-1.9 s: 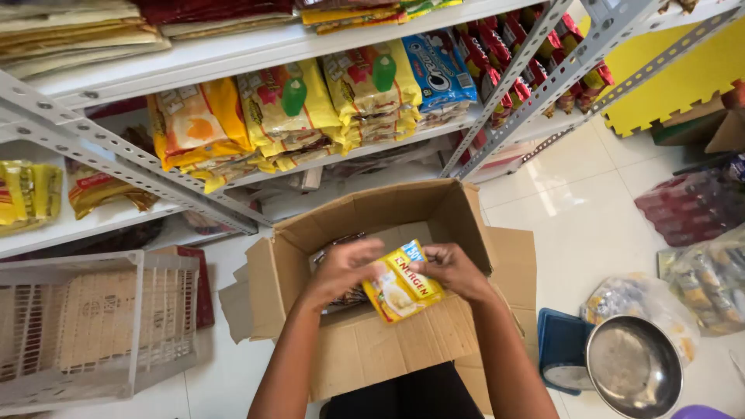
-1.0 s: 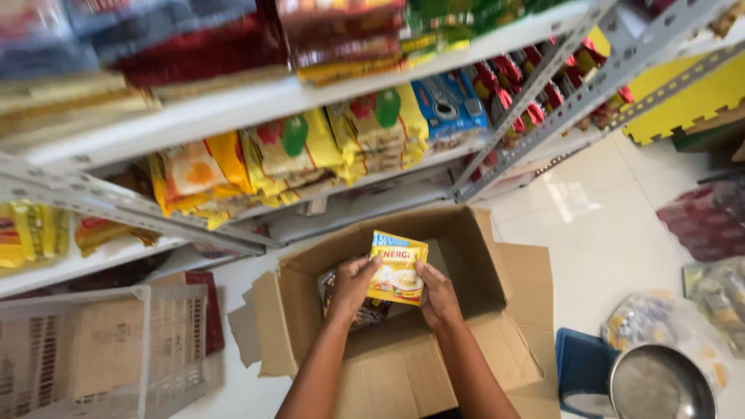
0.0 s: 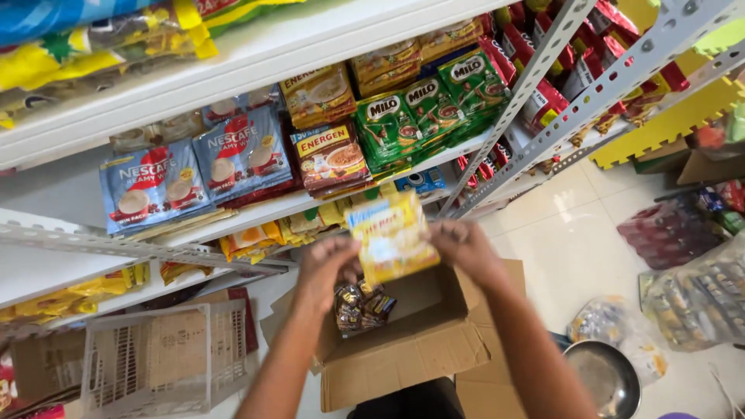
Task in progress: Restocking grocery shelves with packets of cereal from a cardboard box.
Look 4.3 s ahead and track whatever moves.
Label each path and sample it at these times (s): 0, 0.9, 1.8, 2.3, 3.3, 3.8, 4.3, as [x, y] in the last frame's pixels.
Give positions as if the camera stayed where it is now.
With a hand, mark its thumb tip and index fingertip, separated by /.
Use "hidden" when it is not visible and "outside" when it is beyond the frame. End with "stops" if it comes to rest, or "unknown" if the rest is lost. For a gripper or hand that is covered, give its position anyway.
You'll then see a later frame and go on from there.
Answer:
yellow Energen cereal packet: [392, 237] [396, 36] [398, 34] [394, 52] [406, 48] [402, 51] [391, 78]
left hand: [354, 247]/[356, 246] [358, 6]/[356, 10] [362, 20]/[361, 14] [370, 42]/[364, 37] [385, 81]/[396, 28] [399, 91]/[392, 24] [352, 86]/[347, 67]
right hand: [425, 235]/[425, 243] [420, 25]/[430, 20] [426, 8]/[441, 11] [414, 37]/[431, 39] [425, 50]/[439, 49] [415, 81]/[416, 47] [430, 105]/[431, 100]

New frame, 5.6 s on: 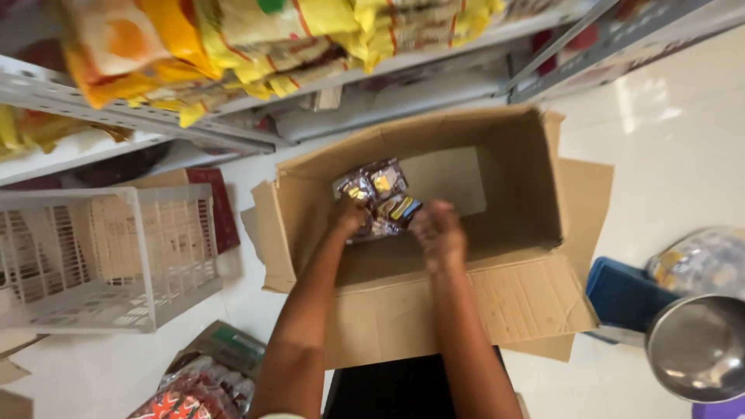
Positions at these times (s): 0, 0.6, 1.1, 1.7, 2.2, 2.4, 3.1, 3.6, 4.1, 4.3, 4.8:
brown Energen twin sachet strip: [378, 182] [377, 193] [379, 187] [371, 198] [352, 238] [366, 241] [379, 290] [368, 279] [372, 275] [383, 271] [398, 215]
left hand: [366, 212]/[365, 205] [377, 205]/[370, 205] [385, 188]/[373, 198] [370, 210]/[373, 198] [339, 261]/[338, 235] [336, 251]/[323, 232] [377, 285]/[369, 267] [370, 274]/[368, 267] [362, 292]/[362, 276] [360, 291]/[359, 274] [313, 244]/[314, 231]
right hand: [445, 206]/[435, 205] [472, 252]/[455, 240] [457, 251]/[441, 239] [467, 225]/[454, 215] [400, 250]/[392, 239] [401, 252]/[395, 246] [393, 285]/[389, 270] [383, 281]/[383, 266] [400, 284]/[397, 272] [415, 273]/[416, 262] [426, 263]/[420, 259]

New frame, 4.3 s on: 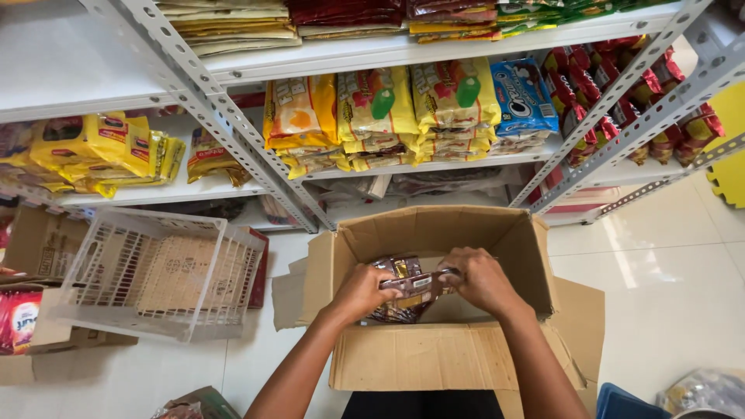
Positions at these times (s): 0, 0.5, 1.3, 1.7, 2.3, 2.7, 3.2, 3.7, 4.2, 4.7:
brown Energen twin sachet strip: [417, 286] [436, 237] [399, 281] [403, 265] [408, 257] [389, 232] [431, 256] [424, 289] [399, 276] [376, 240]
left hand: [398, 296]/[399, 285] [367, 261]/[366, 257] [366, 249]/[402, 252] [391, 245]/[415, 247] [386, 237]/[412, 231] [348, 213]/[376, 198] [342, 246]/[338, 221] [426, 292]/[425, 274] [389, 274]/[394, 263] [364, 245]/[366, 235]
right hand: [444, 280]/[445, 271] [453, 267]/[450, 262] [425, 280]/[426, 282] [441, 273]/[426, 266] [438, 214]/[458, 189] [433, 273]/[426, 256] [462, 236]/[460, 233] [447, 227]/[453, 230] [455, 239]/[466, 204] [490, 252]/[499, 240]

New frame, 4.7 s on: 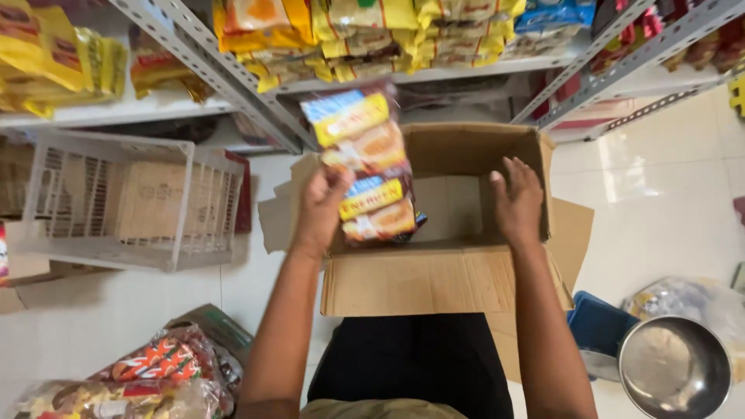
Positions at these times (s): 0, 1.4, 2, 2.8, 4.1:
brown Energen twin sachet strip: [363, 165] [410, 177] [409, 158] outside outside
left hand: [349, 173]/[351, 159] [394, 181]/[399, 159] [384, 153]/[387, 125] outside outside
right hand: [495, 174]/[507, 159] [434, 181]/[431, 171] [434, 160]/[435, 155] outside outside

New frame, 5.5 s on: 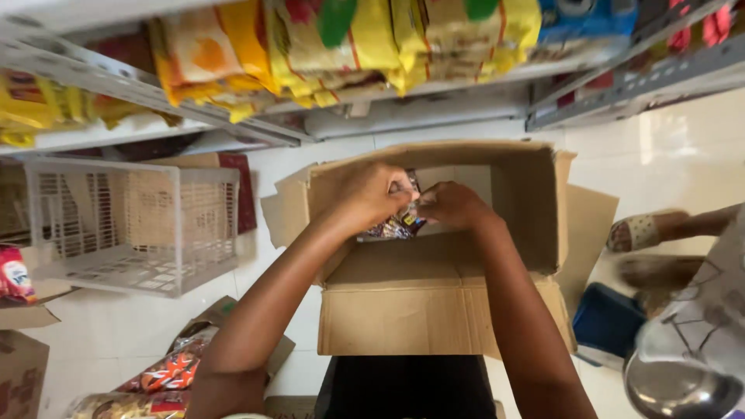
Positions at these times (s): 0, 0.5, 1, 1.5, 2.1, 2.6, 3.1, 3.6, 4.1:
brown Energen twin sachet strip: [407, 186] [407, 186] [401, 178] [397, 182] [392, 186] [382, 273] [360, 292] [351, 330] [329, 366]
left hand: [414, 196]/[403, 197] [386, 207]/[381, 207] [387, 187]/[388, 189] [399, 193]/[390, 195] [399, 210]/[398, 203] [388, 280]/[392, 271] [355, 253]/[334, 225] [354, 243]/[367, 231] [362, 266]/[364, 247]
right hand: [416, 215]/[424, 217] [427, 229]/[430, 227] [418, 224]/[422, 224] [411, 236]/[416, 237] [414, 222]/[421, 235] [412, 197]/[386, 224] [387, 241]/[382, 222] [387, 232]/[382, 225] [381, 241]/[378, 242]

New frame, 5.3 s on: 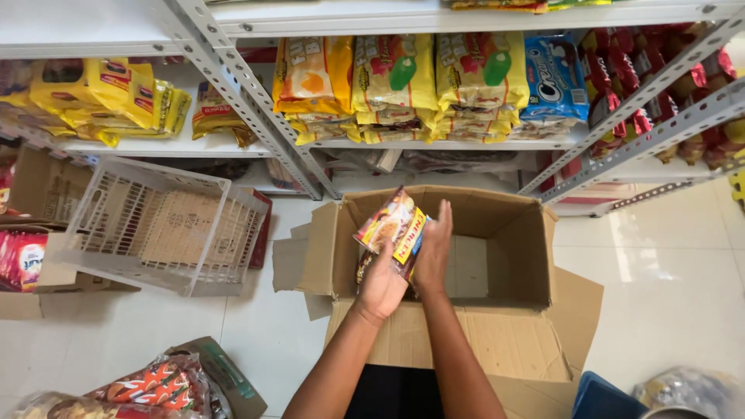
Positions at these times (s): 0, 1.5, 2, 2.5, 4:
brown Energen twin sachet strip: [393, 229] [394, 244] [414, 252] [407, 276] [339, 191]
left hand: [385, 236]/[404, 220] [357, 275]/[354, 237] [404, 280]/[413, 245] [391, 285]/[402, 236] [326, 216]/[306, 167]
right hand: [430, 222]/[444, 201] [398, 242]/[403, 230] [401, 197]/[410, 198] [446, 161]/[447, 157] [409, 244]/[407, 244]

